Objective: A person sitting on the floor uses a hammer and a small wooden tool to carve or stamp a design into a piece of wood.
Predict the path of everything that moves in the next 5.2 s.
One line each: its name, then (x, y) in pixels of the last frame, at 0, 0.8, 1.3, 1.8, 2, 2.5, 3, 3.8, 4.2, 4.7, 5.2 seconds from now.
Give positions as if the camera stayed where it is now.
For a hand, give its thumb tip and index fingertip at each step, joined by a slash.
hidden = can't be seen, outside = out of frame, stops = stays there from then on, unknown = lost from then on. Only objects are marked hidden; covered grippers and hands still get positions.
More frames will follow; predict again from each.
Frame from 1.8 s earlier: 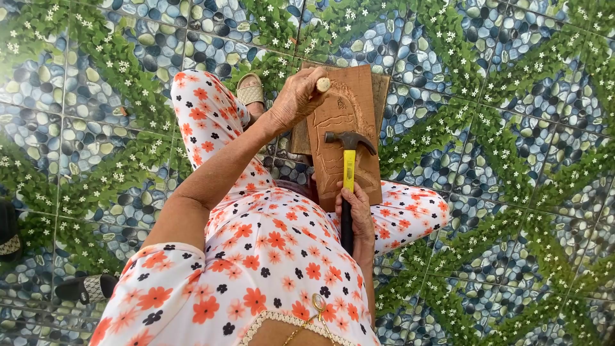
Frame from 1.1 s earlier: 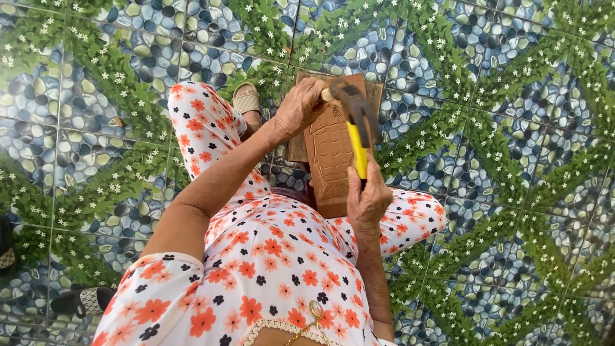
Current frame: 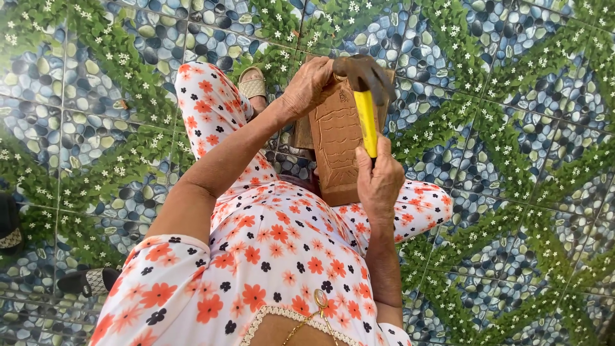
claw hammer with yellow and black handle: (368, 125) (373, 133) (361, 174) (361, 175) (361, 175) (362, 175) (362, 175) (391, 144) (383, 126) (378, 119) (383, 119)
left hand: (331, 77)/(339, 70) (332, 81)/(332, 79) (336, 74)/(333, 70) (331, 71)/(327, 69) (332, 70)/(328, 67) (333, 76)/(330, 68) (331, 77)/(326, 73) (337, 82)/(334, 80) (333, 77)/(327, 80) (335, 78)/(330, 72) (329, 77)/(325, 76)
right hand: (361, 147)/(375, 136) (370, 159)/(378, 149) (357, 188)/(349, 188) (354, 187)/(349, 189) (354, 188)/(350, 190) (355, 187)/(350, 190) (355, 187)/(350, 190) (375, 163)/(383, 150) (374, 150)/(385, 140) (371, 144)/(382, 132) (375, 143)/(389, 131)

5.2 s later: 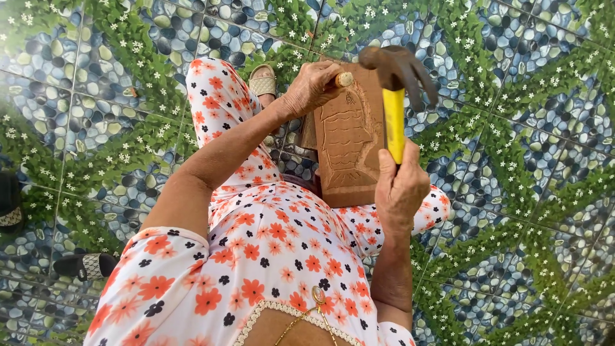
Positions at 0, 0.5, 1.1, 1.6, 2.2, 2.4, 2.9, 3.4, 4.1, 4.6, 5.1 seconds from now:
claw hammer with yellow and black handle: (394, 127) (390, 119) (396, 140) (371, 167) (333, 189) (331, 183) (331, 184) (351, 185) (347, 185) (336, 181) (334, 183)
wooden-handled chisel: (340, 80) (339, 78) (331, 86) (308, 110) (314, 111) (313, 111) (315, 113) (305, 114) (313, 115) stops
left hand: (342, 81)/(338, 80) (346, 82)/(340, 74) (333, 82)/(335, 79) (319, 108)/(314, 99) (323, 114)/(317, 106) (325, 111)/(317, 104) (324, 116)/(318, 108) (314, 111)/(310, 105) (319, 117)/(316, 114) (324, 113)/(320, 109) (323, 113)/(320, 109)
right hand: (384, 151)/(399, 139) (383, 144)/(393, 137) (385, 160)/(384, 157) (362, 184)/(363, 183) (332, 200)/(340, 192) (332, 193)/(340, 186) (334, 195)/(339, 189) (344, 200)/(350, 198) (341, 199)/(347, 198) (335, 191)/(343, 187) (335, 194)/(341, 189)

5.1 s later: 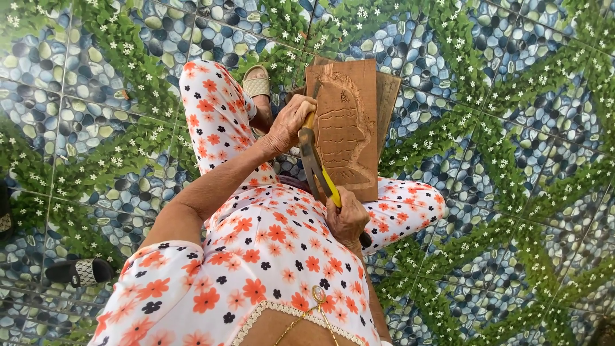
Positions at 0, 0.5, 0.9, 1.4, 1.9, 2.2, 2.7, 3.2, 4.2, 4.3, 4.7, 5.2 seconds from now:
claw hammer with yellow and black handle: (329, 185) (328, 182) (377, 174) (368, 168) (369, 167) (369, 168) (369, 167) (368, 166) (368, 165) (369, 167) (382, 179) (418, 193)
wooden-handled chisel: (310, 114) (311, 112) (299, 101) (316, 78) (324, 80) (322, 87) (310, 29) (306, 30) (309, 61) (307, 66) (301, 54) (308, 51)
wooden board with carved fish design: (343, 130) (343, 130) (343, 130) (343, 130) (343, 130) (343, 130) (343, 130) (343, 130) (343, 130) (342, 127) (342, 128) (365, 133)
left hand: (317, 115)/(313, 112) (316, 114)/(311, 114) (309, 96)/(305, 93) (328, 73)/(328, 78) (331, 76)/(322, 79) (326, 76)/(325, 72) (317, 20)/(306, 24) (329, 25)/(318, 36) (305, 71)/(312, 61) (308, 86)/(312, 60) (311, 67)/(312, 62) (328, 68)/(329, 62)
right hand: (330, 196)/(336, 190) (326, 189)/(333, 184) (361, 184)/(356, 195) (356, 174)/(357, 176) (357, 172)/(357, 180) (356, 172)/(356, 179) (357, 171)/(356, 177) (356, 171)/(355, 174) (356, 170)/(355, 175) (355, 173)/(357, 180) (363, 184)/(368, 185) (395, 197)/(401, 198)

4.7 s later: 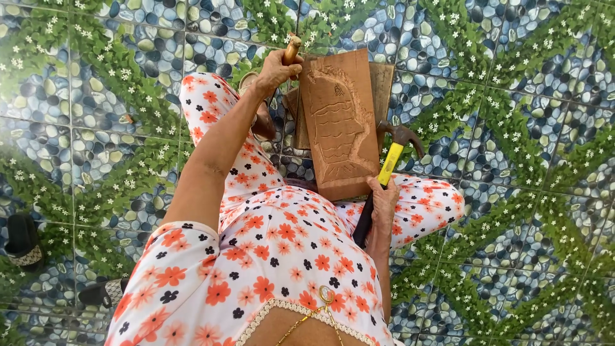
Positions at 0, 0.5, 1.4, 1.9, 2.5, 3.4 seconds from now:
claw hammer with yellow and black handle: (387, 170) (425, 181) (550, 241) (566, 253) (551, 230) (484, 182)
wooden-handled chisel: (289, 56) (292, 54) (286, 92) (276, 102) (278, 101) (294, 102)
wooden board with carved fish design: (340, 124) (362, 128) (426, 159) (434, 159) (425, 156) (402, 154)
left hand: (302, 68)/(301, 62) (314, 68)/(315, 62) (324, 115)/(327, 100) (318, 124)/(322, 106) (322, 120)/(325, 102) (343, 126)/(331, 91)
right hand: (368, 178)/(374, 179) (401, 188)/(408, 188) (490, 242)/(504, 243) (504, 243)/(513, 245) (490, 232)/(501, 233) (455, 198)/(465, 198)

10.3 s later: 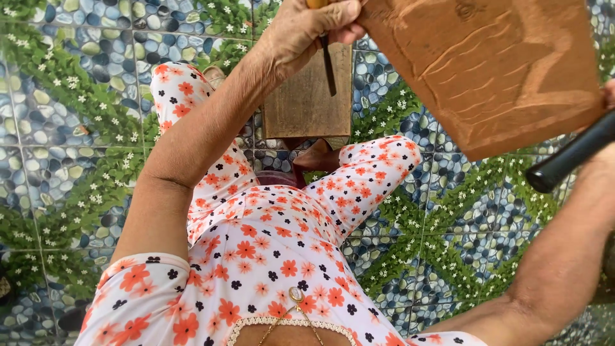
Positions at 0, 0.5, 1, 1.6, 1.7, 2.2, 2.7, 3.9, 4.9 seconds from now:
claw hammer with yellow and black handle: (577, 152) (445, 85) (413, 93) (411, 93) (413, 96) (404, 112) (342, 158) stops
wooden-handled chisel: (323, 37) (243, 58) (241, 79) (244, 82) (242, 77) (227, 42) (248, 48) (278, 62) (276, 66)
wooden board with carved fish design: (485, 62) (347, 75) (327, 94) (328, 98) stops
left hand: (355, 12)/(358, 7) (266, 57)/(266, 56) (258, 84)/(256, 81) (261, 90)/(259, 88) (255, 81)/(252, 79) (210, 8)/(233, 23) (208, 5)/(253, 25) (304, 61)/(282, 75) (300, 63)/(277, 76)
right hand: (597, 79)/(599, 83) (422, 88)/(430, 86) (393, 100)/(402, 98) (392, 104)/(400, 99) (392, 105)/(399, 100) (386, 125)/(387, 125) (336, 166)/(335, 175) (335, 160)/(333, 160) (335, 159)/(334, 161)

